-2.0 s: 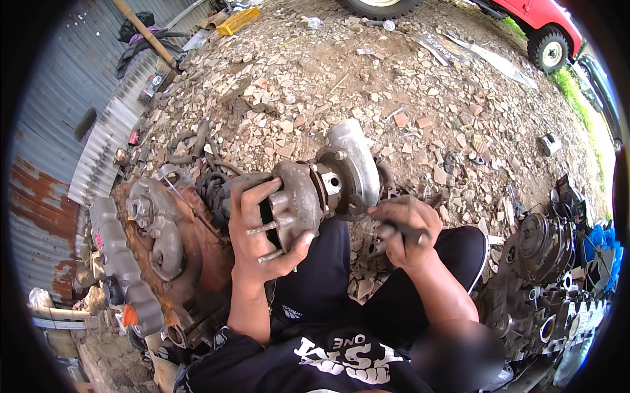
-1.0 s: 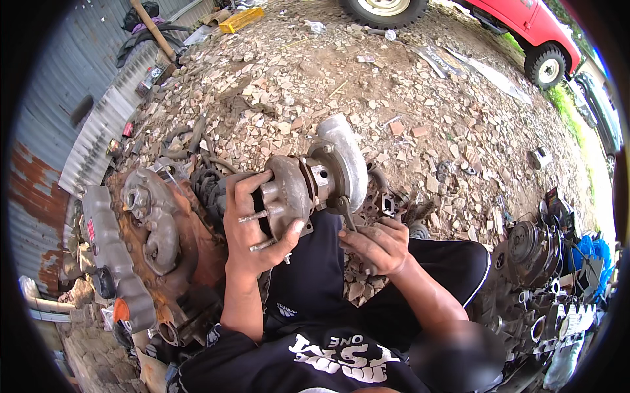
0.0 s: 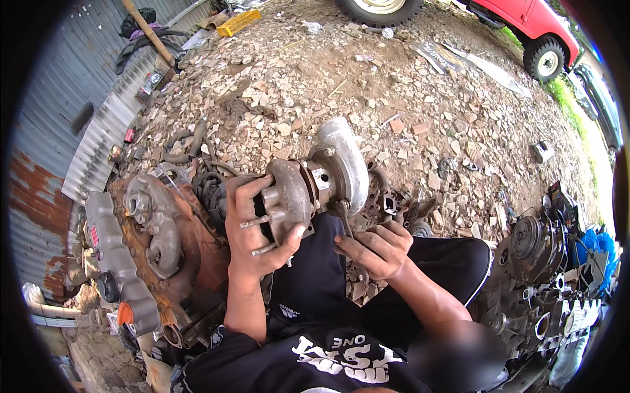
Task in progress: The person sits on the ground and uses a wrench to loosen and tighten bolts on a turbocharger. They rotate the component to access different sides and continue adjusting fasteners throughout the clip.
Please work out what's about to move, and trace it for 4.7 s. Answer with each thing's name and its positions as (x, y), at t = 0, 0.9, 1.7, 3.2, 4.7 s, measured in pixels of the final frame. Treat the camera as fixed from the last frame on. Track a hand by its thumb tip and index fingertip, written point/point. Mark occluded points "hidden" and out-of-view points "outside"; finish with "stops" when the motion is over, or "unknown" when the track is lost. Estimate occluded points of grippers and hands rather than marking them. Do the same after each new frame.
open-end wrench: (352, 239) (353, 238) (380, 184) (387, 186) (385, 230)
right hand: (338, 247)/(339, 237) (345, 251)/(344, 245) (389, 167)/(376, 186) (412, 167)/(391, 186) (377, 231)/(371, 233)

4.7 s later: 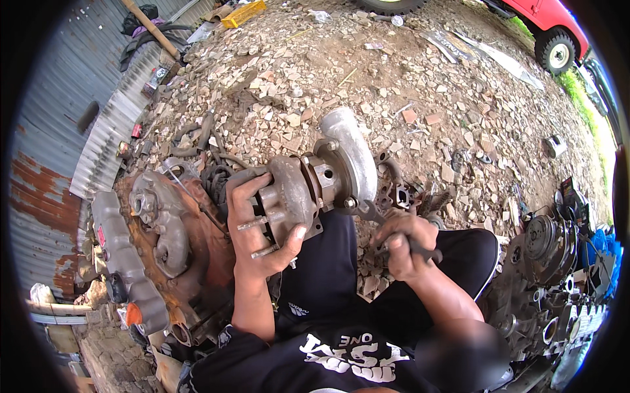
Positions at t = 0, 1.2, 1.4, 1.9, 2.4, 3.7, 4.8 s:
metal turbocharger: (311, 184) (322, 192) (321, 189) (317, 187) (319, 188) (312, 187) (304, 180)
open-end wrench: (399, 232) (416, 234) (390, 243) (371, 240) (402, 216) (399, 234) (353, 234)
left hand: (303, 229)/(265, 179) (319, 234)/(286, 182) (316, 231)/(281, 180) (313, 229)/(278, 180) (315, 230)/(279, 179) (304, 233)/(268, 181) (292, 221)/(256, 177)
right hand: (390, 232)/(384, 234) (419, 237)/(401, 235) (392, 253)/(377, 245) (362, 246)/(356, 239) (390, 202)/(380, 218) (395, 233)/(383, 224) (333, 236)/(344, 233)

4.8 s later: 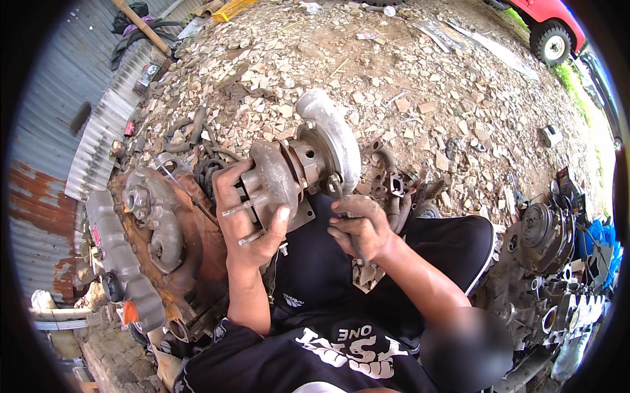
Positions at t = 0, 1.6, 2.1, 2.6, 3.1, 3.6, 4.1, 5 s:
metal turbocharger: (295, 168) (311, 172) (306, 173) (308, 173) (311, 171) (311, 173) (303, 174) (284, 173)
open-end wrench: (348, 222) (352, 226) (363, 226) (378, 219) (367, 222) (364, 221) (369, 155) (355, 221)
left hand: (284, 210)/(247, 167) (303, 218)/(264, 168) (300, 218)/(261, 170) (301, 219)/(262, 169) (303, 218)/(266, 168) (303, 219)/(266, 171) (296, 218)/(256, 169) (277, 216)/(242, 175)
right hand: (327, 225)/(338, 221) (333, 246)/(341, 238) (343, 244)/(350, 239) (372, 225)/(372, 228) (352, 236)/(359, 226) (353, 234)/(355, 230) (371, 142)/(366, 145) (352, 237)/(353, 225)

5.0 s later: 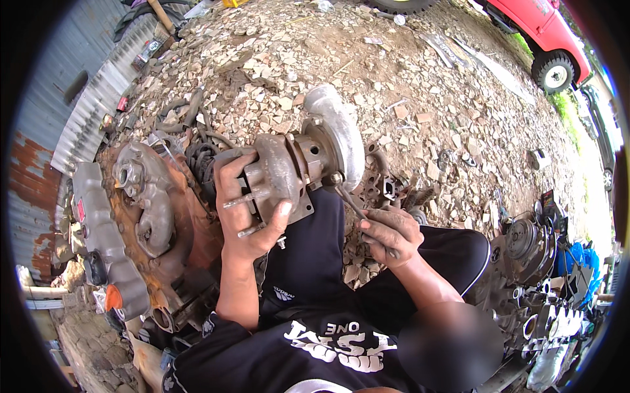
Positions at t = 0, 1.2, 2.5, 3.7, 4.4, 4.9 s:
metal turbocharger: (297, 162) (333, 175) (326, 172) (316, 164) (335, 171) (326, 168)
open-end wrench: (362, 216) (409, 212) (420, 173) (382, 213) (399, 165) (395, 220)
left hand: (286, 205)/(253, 159) (326, 219)/(300, 164) (320, 216)/(293, 164) (306, 206)/(273, 157) (325, 216)/(307, 170) (317, 214)/(291, 161)
right hand: (356, 232)/(361, 220) (401, 210)/(403, 200) (435, 164)/(422, 163) (361, 211)/(384, 211) (394, 157)/(400, 161) (380, 218)/(399, 219)

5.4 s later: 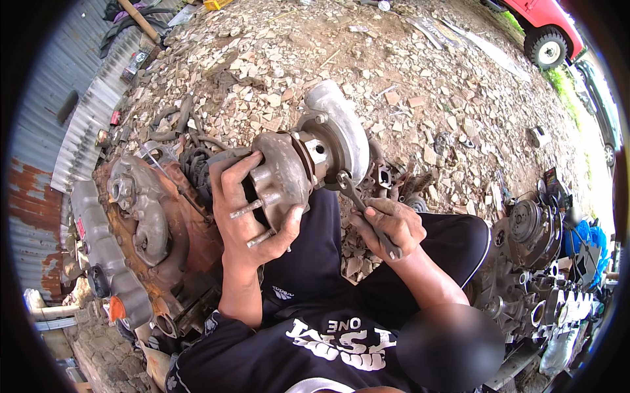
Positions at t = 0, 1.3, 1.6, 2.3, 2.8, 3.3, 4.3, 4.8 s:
metal turbocharger: (301, 162) (299, 162) (292, 159) (299, 162) (299, 161) (298, 162) (287, 161) (289, 157)
open-end wrench: (369, 216) (364, 220) (357, 214) (389, 189) (378, 194) (391, 179) (356, 145) (379, 208)
left hand: (297, 208)/(259, 156) (291, 209)/(254, 155) (286, 204)/(247, 154) (292, 213)/(258, 157) (290, 209)/(253, 154) (289, 211)/(252, 157) (282, 207)/(241, 154) (281, 205)/(239, 153)
right hand: (349, 214)/(372, 211) (338, 226)/(361, 215) (334, 217)/(356, 207) (368, 181)/(380, 181) (349, 183)/(366, 181) (388, 172)/(381, 172) (335, 130)/(339, 147) (364, 201)/(361, 193)

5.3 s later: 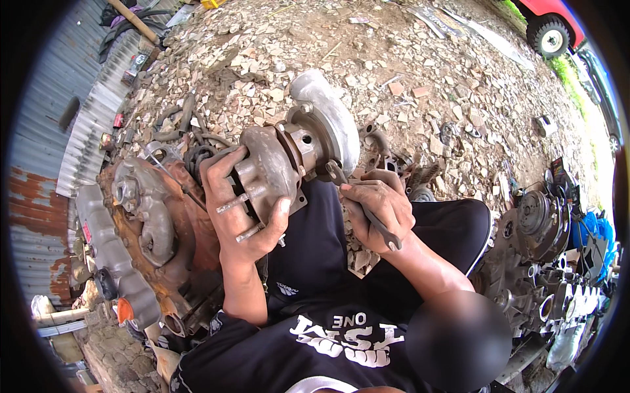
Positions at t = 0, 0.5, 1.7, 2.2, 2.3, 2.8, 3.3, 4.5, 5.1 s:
metal turbocharger: (290, 152) (296, 154) (307, 155) (302, 157) (300, 154) (303, 154) (303, 150) (311, 156) (302, 156)
open-end wrench: (365, 207) (381, 181) (385, 192) (406, 153) (402, 175) (381, 203) (374, 202) (372, 177) (364, 186)
left hand: (285, 200)/(241, 152) (294, 201)/(248, 152) (301, 203)/(262, 152) (295, 205)/(253, 151) (293, 203)/(250, 151) (296, 202)/(255, 150) (299, 200)/(256, 148) (305, 205)/(269, 151) (294, 203)/(254, 152)
right hand: (340, 199)/(345, 187) (349, 171)/(352, 168) (370, 184)/(358, 177) (407, 143)/(379, 147) (406, 167)/(378, 161) (367, 195)/(358, 178) (377, 201)/(360, 172) (353, 183)/(357, 156) (350, 190)/(340, 161)

